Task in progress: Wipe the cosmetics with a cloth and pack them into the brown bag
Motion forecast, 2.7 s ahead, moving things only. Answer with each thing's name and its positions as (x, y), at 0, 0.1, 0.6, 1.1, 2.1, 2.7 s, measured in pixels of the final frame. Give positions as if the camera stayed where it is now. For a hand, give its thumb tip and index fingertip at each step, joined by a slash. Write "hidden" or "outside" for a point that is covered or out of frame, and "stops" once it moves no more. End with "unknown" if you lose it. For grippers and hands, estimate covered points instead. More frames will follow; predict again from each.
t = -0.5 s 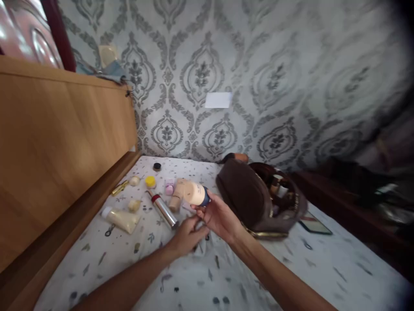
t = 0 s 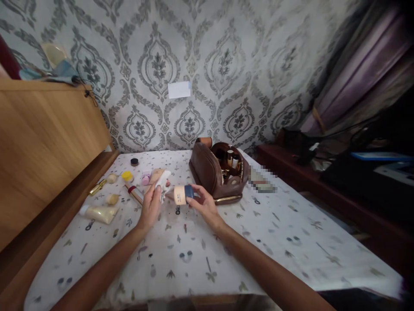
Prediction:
beige tube with dark blue cap: (180, 194) (182, 198) (185, 204) (186, 202) (196, 201) (191, 199)
white wiping cloth: (162, 180) (179, 188) (185, 193) (182, 188) (190, 200) (180, 196)
left hand: (163, 186)/(169, 181) (175, 195)/(181, 186) (181, 192)/(186, 190) (175, 193)/(178, 188) (189, 210)/(191, 191) (186, 208)/(176, 185)
right hand: (186, 197)/(189, 186) (184, 202)/(187, 190) (181, 216)/(185, 197) (182, 212)/(190, 195) (202, 196)/(185, 202) (198, 202)/(189, 195)

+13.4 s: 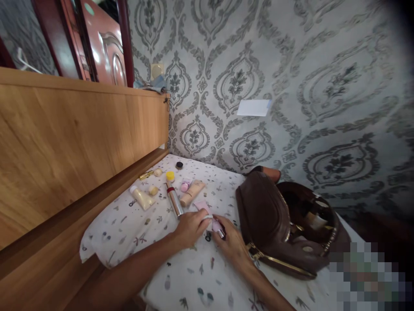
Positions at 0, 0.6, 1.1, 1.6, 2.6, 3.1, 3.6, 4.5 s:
white wiping cloth: (208, 221) (203, 212) (208, 224) (208, 221) (208, 214) (210, 218) (215, 219) (224, 220)
small jar with yellow lid: (170, 176) (170, 176) (170, 176) (174, 171) (215, 216) (216, 223) (216, 223) (220, 229)
left hand: (208, 218)/(205, 223) (202, 209)/(206, 207) (207, 217)/(211, 214) (211, 223)/(212, 223) (206, 209)/(214, 205) (210, 212)/(216, 209) unknown
right hand: (215, 229)/(210, 215) (210, 221)/(207, 216) (175, 178)/(175, 173) (169, 173)/(172, 170) (208, 218)/(214, 210) (210, 224)/(217, 216) (212, 225)/(219, 214) (214, 228)/(216, 224)

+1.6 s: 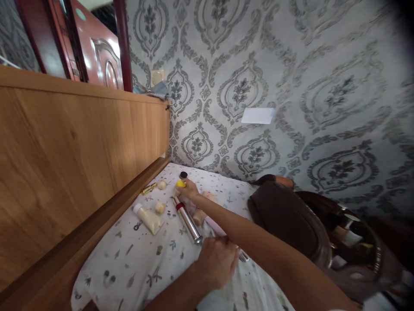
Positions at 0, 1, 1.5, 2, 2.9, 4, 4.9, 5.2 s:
white wiping cloth: (235, 249) (236, 241) (240, 246) (246, 247) (259, 250) (262, 258) (230, 256) (237, 252)
small jar with yellow lid: (181, 185) (243, 242) (245, 251) (246, 252) (248, 257) hidden (240, 242) (244, 247)
left hand: (238, 251)/(237, 249) (234, 235)/(239, 228) (240, 240)/(243, 233) unknown
right hand: (177, 187)/(179, 184) (239, 248)/(241, 235) (242, 256)/(247, 242) (245, 257)/(251, 241) (245, 258)/(246, 253) (252, 260)/(253, 258) (247, 258)/(247, 235) (245, 259)/(250, 236)

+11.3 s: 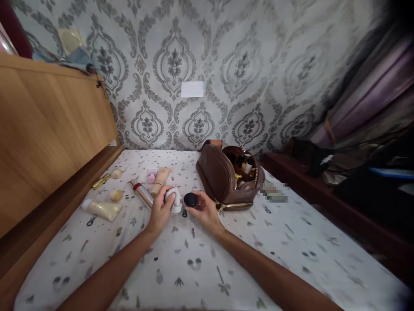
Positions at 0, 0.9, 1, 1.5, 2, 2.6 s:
white wiping cloth: (174, 200) (182, 209) (182, 209) (187, 214) (183, 211) (193, 209)
small jar with black lid: (191, 200) (191, 206) (191, 205) (193, 208) (191, 210) (196, 205)
left hand: (174, 193)/(175, 190) (182, 198)/(178, 206) (182, 199)/(178, 206) (187, 204)/(187, 207) (185, 202)/(183, 208) (193, 213)/(198, 213)
right hand: (185, 206)/(190, 195) (188, 214)/(185, 199) (188, 213)/(186, 197) (188, 215)/(187, 203) (189, 216)/(186, 206) (187, 213)/(190, 200)

